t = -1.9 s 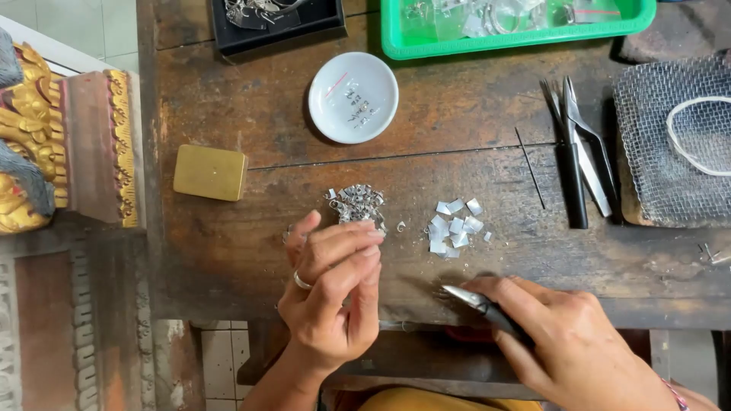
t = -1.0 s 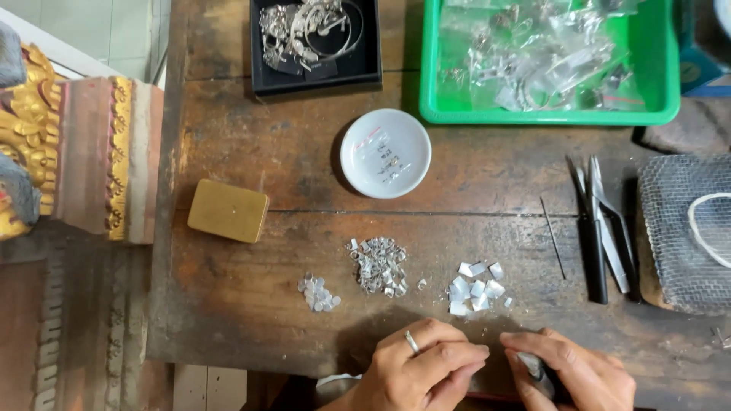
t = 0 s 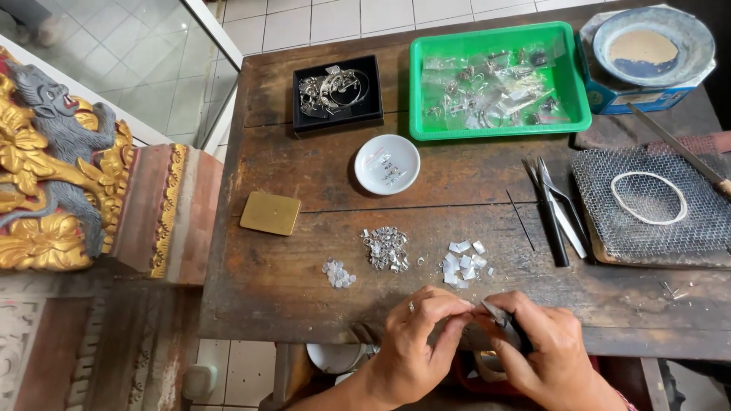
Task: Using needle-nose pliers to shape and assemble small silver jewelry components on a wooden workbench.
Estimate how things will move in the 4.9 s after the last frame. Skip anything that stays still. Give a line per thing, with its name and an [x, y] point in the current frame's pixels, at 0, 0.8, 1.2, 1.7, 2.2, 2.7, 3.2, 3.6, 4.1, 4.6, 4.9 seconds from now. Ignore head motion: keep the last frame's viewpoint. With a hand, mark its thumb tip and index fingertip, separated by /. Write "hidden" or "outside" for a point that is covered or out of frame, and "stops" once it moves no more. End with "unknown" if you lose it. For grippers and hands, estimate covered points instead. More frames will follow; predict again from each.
black-handled pliers: [506, 323] [519, 309] [511, 310] [512, 309] [508, 325] [515, 303] [470, 346] [466, 345] [473, 345] stops
small flat silver piece: [473, 313] [482, 310] [475, 303] [475, 304] [474, 322] [451, 296] [443, 297] [445, 299] [451, 309] stops
left hand: [465, 316]/[464, 308] [473, 304]/[476, 306] [466, 301]/[466, 301] [469, 302]/[467, 304] [467, 315]/[465, 319] [446, 300]/[440, 313] [436, 301]/[427, 314] [439, 300]/[430, 317] [447, 311]/[438, 326] stops
right hand: [502, 332]/[489, 312] [491, 314]/[498, 319] [485, 314]/[488, 303] [485, 312]/[488, 310] [489, 330]/[494, 323] [490, 336]/[491, 312] [448, 366]/[443, 352] [447, 366]/[437, 349] [451, 366]/[443, 343] [453, 371]/[453, 363] [456, 375]/[457, 368]

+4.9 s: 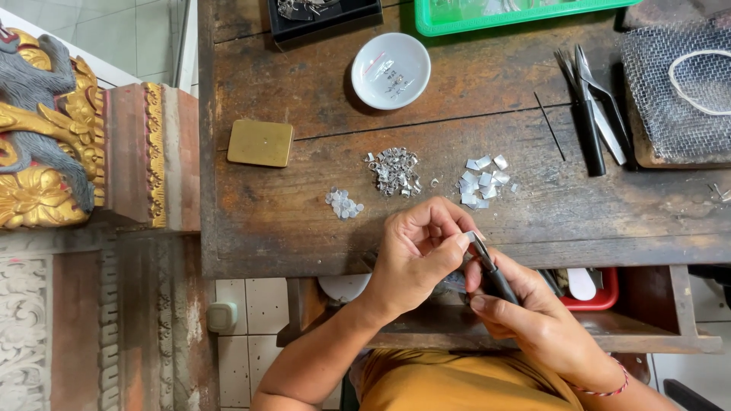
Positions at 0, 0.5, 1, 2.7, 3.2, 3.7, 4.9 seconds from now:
black-handled pliers: [491, 273] [489, 275] [492, 279] [574, 248] [520, 267] [518, 284] [519, 283]
small flat silver piece: [469, 236] [467, 239] [470, 245] [567, 208] [503, 232] [498, 249] [501, 251]
right hand: [472, 299]/[473, 292] [467, 299]/[466, 292] [474, 306]/[467, 293] [540, 282]/[543, 263] [496, 292]/[503, 285] [494, 307]/[499, 303] [502, 315]/[490, 298]

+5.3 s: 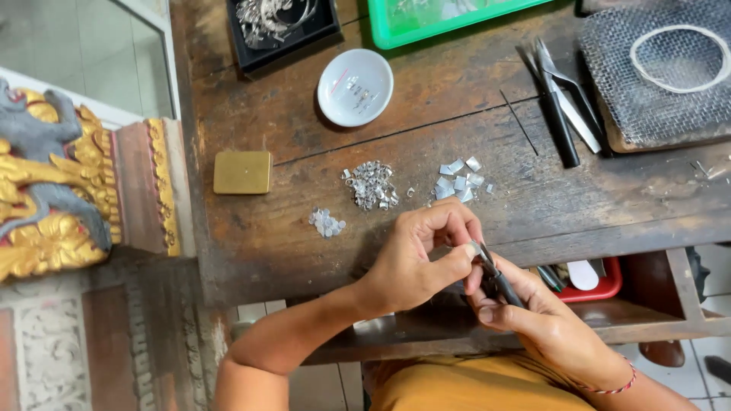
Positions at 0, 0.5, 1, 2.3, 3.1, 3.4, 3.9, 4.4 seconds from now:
black-handled pliers: [498, 279] [484, 292] [485, 291] [488, 267] [481, 278] [486, 274] [481, 280] [478, 283]
small flat silver piece: [475, 248] [454, 262] [456, 260] [461, 235] [453, 243] [457, 237] [456, 245] [453, 248]
left hand: [475, 251]/[461, 262] [454, 262]/[442, 272] [452, 262]/[442, 270] [449, 241]/[449, 245] [453, 250]/[441, 256] [456, 243]/[445, 249] [454, 248]/[445, 256] [450, 247]/[440, 254]
right hand: [483, 315]/[472, 293] [470, 326]/[463, 311] [470, 320]/[461, 308] [472, 299]/[466, 290] [467, 312]/[459, 298] [471, 307]/[462, 291] [465, 310]/[455, 297] [464, 316]/[459, 303]

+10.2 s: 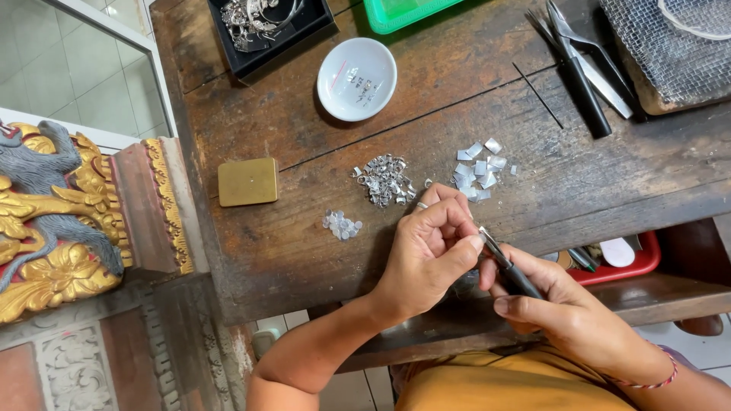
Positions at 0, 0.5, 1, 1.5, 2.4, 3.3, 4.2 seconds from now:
left hand: [479, 240]/[470, 250] [480, 243]/[469, 254] [477, 239]/[466, 246] [478, 232]/[471, 241] [481, 253]/[467, 267] [473, 248]/[462, 259] [467, 245]/[456, 256]
right hand: [498, 305]/[488, 295] [501, 313]/[496, 300] [511, 311]/[504, 297] [498, 294]/[494, 284] [489, 314]/[485, 303] stops

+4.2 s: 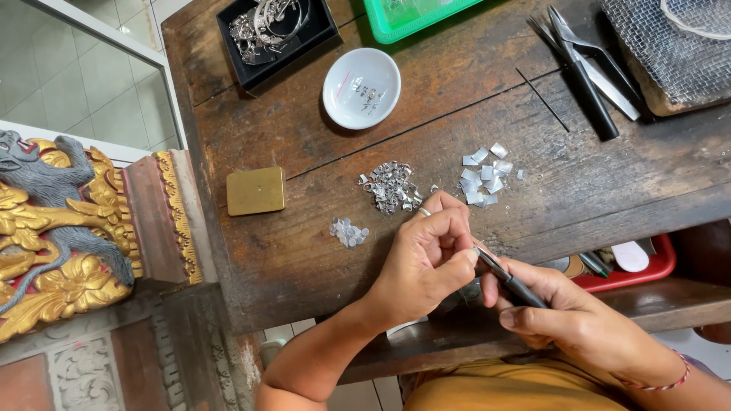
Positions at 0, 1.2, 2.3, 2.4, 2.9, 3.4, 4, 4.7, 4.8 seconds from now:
black-handled pliers: [511, 282] [510, 280] [512, 279] [511, 279] [511, 276] [511, 275] [521, 295] stops
small flat silver piece: [476, 251] [478, 247] [485, 248] [484, 249] [482, 245] [481, 244] [472, 224] [462, 203] [462, 205]
left hand: [473, 251]/[462, 262] [477, 250]/[465, 263] [482, 250]/[474, 260] [481, 249]/[473, 261] [480, 248]/[468, 259] [478, 244]/[468, 255] [452, 216]/[426, 231] [458, 214]/[437, 200] [460, 215]/[438, 201]

